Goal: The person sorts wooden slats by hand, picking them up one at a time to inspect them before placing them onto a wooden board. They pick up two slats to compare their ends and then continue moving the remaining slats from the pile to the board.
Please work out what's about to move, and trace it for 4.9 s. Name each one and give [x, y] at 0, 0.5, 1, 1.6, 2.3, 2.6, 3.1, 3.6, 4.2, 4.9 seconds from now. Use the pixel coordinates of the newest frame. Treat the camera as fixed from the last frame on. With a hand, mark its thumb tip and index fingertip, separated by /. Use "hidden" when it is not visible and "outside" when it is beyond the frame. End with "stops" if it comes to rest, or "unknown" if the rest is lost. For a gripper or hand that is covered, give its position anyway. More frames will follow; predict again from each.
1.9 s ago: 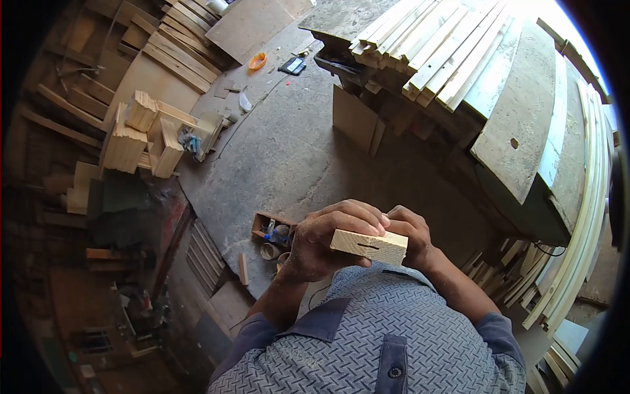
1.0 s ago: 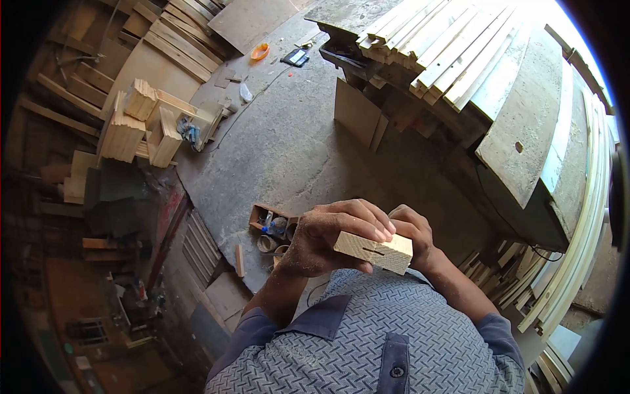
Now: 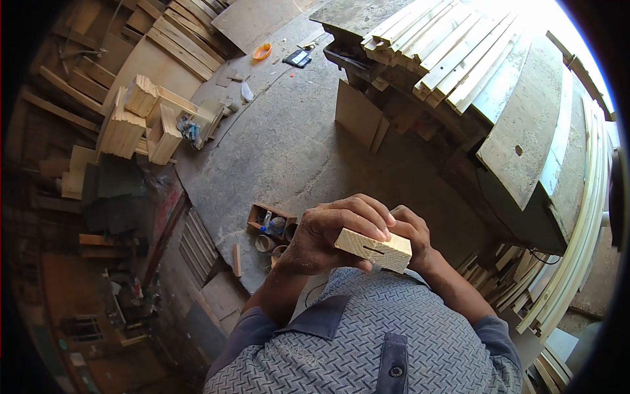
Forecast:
long grooved pale wooden slat: [354, 244] [351, 245] [358, 238] [353, 241] [362, 218] [366, 201] [360, 165] [288, 71] [333, 47] [476, 41]
long grooved pale wooden slat: [393, 253] [391, 254] [395, 245] [388, 249] [408, 239] [428, 231] [454, 202] [547, 197] [571, 251] [580, 231]
left hand: [367, 284]/[382, 240] [364, 284]/[377, 242] [373, 276]/[384, 235] [369, 278]/[381, 240] [348, 256]/[359, 220] [373, 223]/[372, 188] [383, 195]/[378, 190] [305, 96]/[285, 71] [350, 39]/[334, 22] [485, 39]/[473, 30]
right hand: [372, 247]/[382, 225] [369, 247]/[379, 226] [372, 240]/[380, 221] [371, 243]/[379, 223] [390, 233]/[403, 213] [407, 227]/[421, 208] [441, 215]/[448, 197] [539, 198]/[545, 186] [563, 253]/[567, 246] [568, 228]/[571, 229]

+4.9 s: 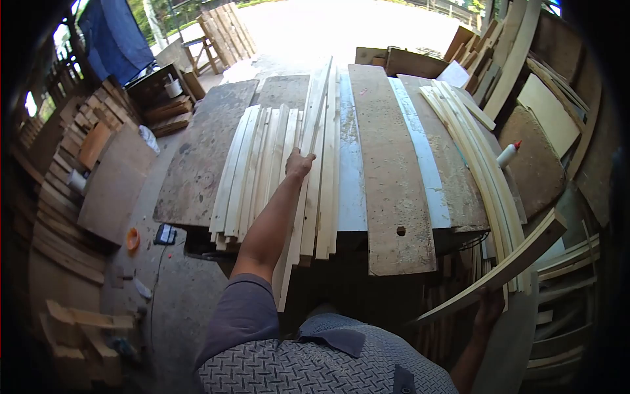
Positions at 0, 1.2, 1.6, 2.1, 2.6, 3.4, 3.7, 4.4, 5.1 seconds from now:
long grooved pale wooden slat: [307, 163] [314, 150] stops
long grooved pale wooden slat: [497, 276] [552, 296] [534, 209] [394, 120] [278, 143] [216, 144] [239, 131] [257, 117] [232, 96]
left hand: [314, 156]/[298, 150] [472, 321]/[469, 317] [492, 264]/[495, 258] [378, 83]/[391, 93] [334, 241]/[336, 231] [283, 256]/[271, 241] [307, 254]/[296, 239] [264, 111]/[275, 102] [176, 134]/[154, 105]
right hand: [484, 290]/[488, 278] [587, 282]/[598, 268] [485, 306]/[505, 288] [408, 287]/[421, 276] [288, 162]/[297, 174] [227, 177]/[232, 185] [242, 173]/[247, 176] [263, 213]/[255, 202] [467, 113]/[473, 59]

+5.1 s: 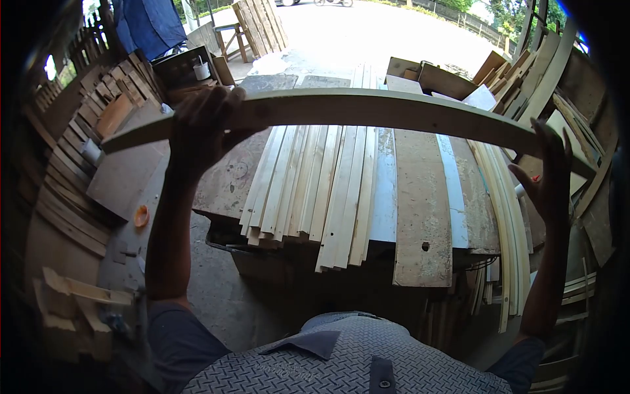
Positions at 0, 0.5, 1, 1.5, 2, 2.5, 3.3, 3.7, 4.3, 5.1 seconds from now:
long grooved pale wooden slat: [349, 107] [391, 134] [229, 156] [232, 150] [220, 140] [238, 124] [239, 146] [239, 146] [239, 146] [210, 161]
long narrow pale wooden slat: hidden hidden hidden hidden hidden [522, 209] [525, 200] [524, 204] [483, 198] [449, 169]
left hand: [256, 126]/[239, 89] [365, 226]/[342, 181] [238, 228]/[231, 224] [221, 230]/[220, 228] [193, 232]/[186, 218] [192, 182]/[175, 176] [403, 191]/[397, 178] [475, 220]/[473, 210] [441, 203]/[436, 192] [187, 237]/[180, 236]
right hand: [517, 161]/[533, 122] [366, 132]/[382, 137] [298, 186]/[303, 178] [439, 225]/[439, 225] [438, 281]/[437, 283] [497, 280]/[501, 280] [532, 261]/[536, 259] [519, 282]/[518, 279] [485, 291]/[485, 290] [438, 276]/[439, 278]

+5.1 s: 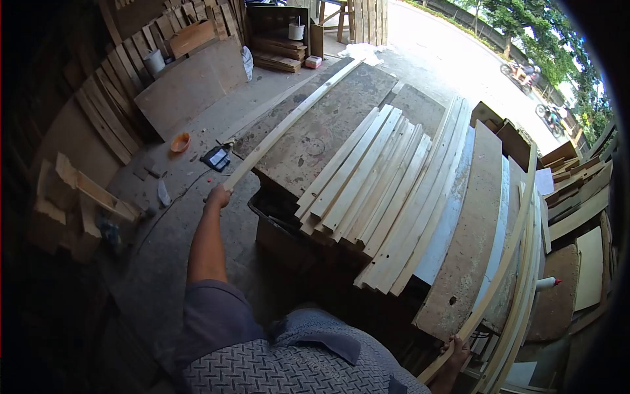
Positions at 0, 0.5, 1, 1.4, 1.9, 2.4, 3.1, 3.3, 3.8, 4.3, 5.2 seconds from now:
long grooved pale wooden slat: [285, 123] [290, 127] [293, 124] [343, 140] stops
long narrow pale wooden slat: [513, 246] [500, 241] [496, 242] [512, 286] [511, 291] [506, 289] [503, 283] [503, 280] [502, 270] [501, 264] [500, 262]
left hand: [230, 190]/[222, 185] [233, 201]/[226, 189] [234, 200]/[226, 187] [290, 147]/[278, 137] [490, 307]/[492, 297] [492, 317]/[492, 298] [497, 306]/[492, 284] [498, 302]/[493, 280] [493, 305]/[496, 277] [495, 296]/[496, 272] [494, 296]/[495, 273]
right hand: [458, 336]/[458, 337] [448, 332]/[447, 333] [444, 337]/[442, 338] [467, 361]/[464, 360] [475, 361]/[472, 358] [474, 359]/[475, 355] [469, 372]/[456, 376] [472, 367]/[458, 372] [464, 370]/[450, 375] stops

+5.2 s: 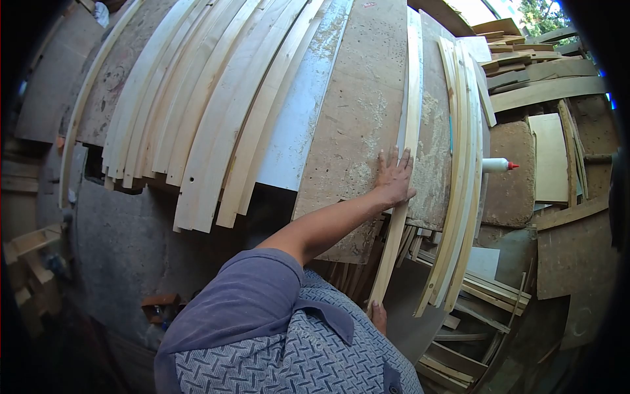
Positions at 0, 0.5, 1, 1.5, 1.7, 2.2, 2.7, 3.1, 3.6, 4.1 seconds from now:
long narrow pale wooden slat: [411, 143] [411, 143] [407, 144] [407, 141] [407, 138] [407, 136] [407, 144] [415, 136] [423, 129] [416, 125]
left hand: [414, 191]/[409, 157] [413, 190]/[408, 155] [412, 175]/[412, 139] [409, 174]/[411, 141] [408, 173]/[411, 140] [406, 171]/[410, 138] [404, 170]/[409, 138] [406, 166]/[411, 134] [410, 142]/[413, 114] [411, 128]/[413, 102]
right hand: [378, 299]/[365, 303] [371, 300]/[367, 301] [362, 302]/[366, 301] [360, 300]/[365, 299] [360, 299]/[365, 297] [357, 297]/[363, 293] [356, 294]/[365, 287] [364, 289]/[369, 284] [380, 266]/[387, 258] [385, 242]/[392, 233]

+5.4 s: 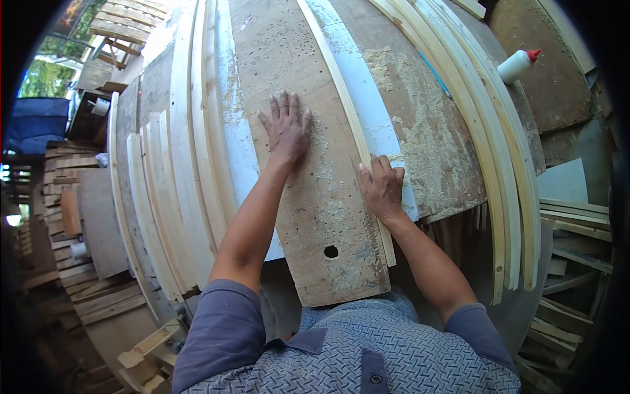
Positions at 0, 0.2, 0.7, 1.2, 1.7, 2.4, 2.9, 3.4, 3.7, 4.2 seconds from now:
long narrow pale wooden slat: [346, 103] [342, 91] [330, 65] [319, 42] [313, 28] [310, 22] [301, 4] outside [327, 1] [378, 32]
right hand: [362, 168]/[369, 157] [356, 149]/[364, 142] [341, 104]/[349, 104] [328, 69]/[337, 71] [321, 51]/[330, 53] [312, 31]/[322, 34] [302, 13]/[312, 14] [314, 6]/[327, 9] [358, 20]/[359, 32] [468, 159]/[456, 176]

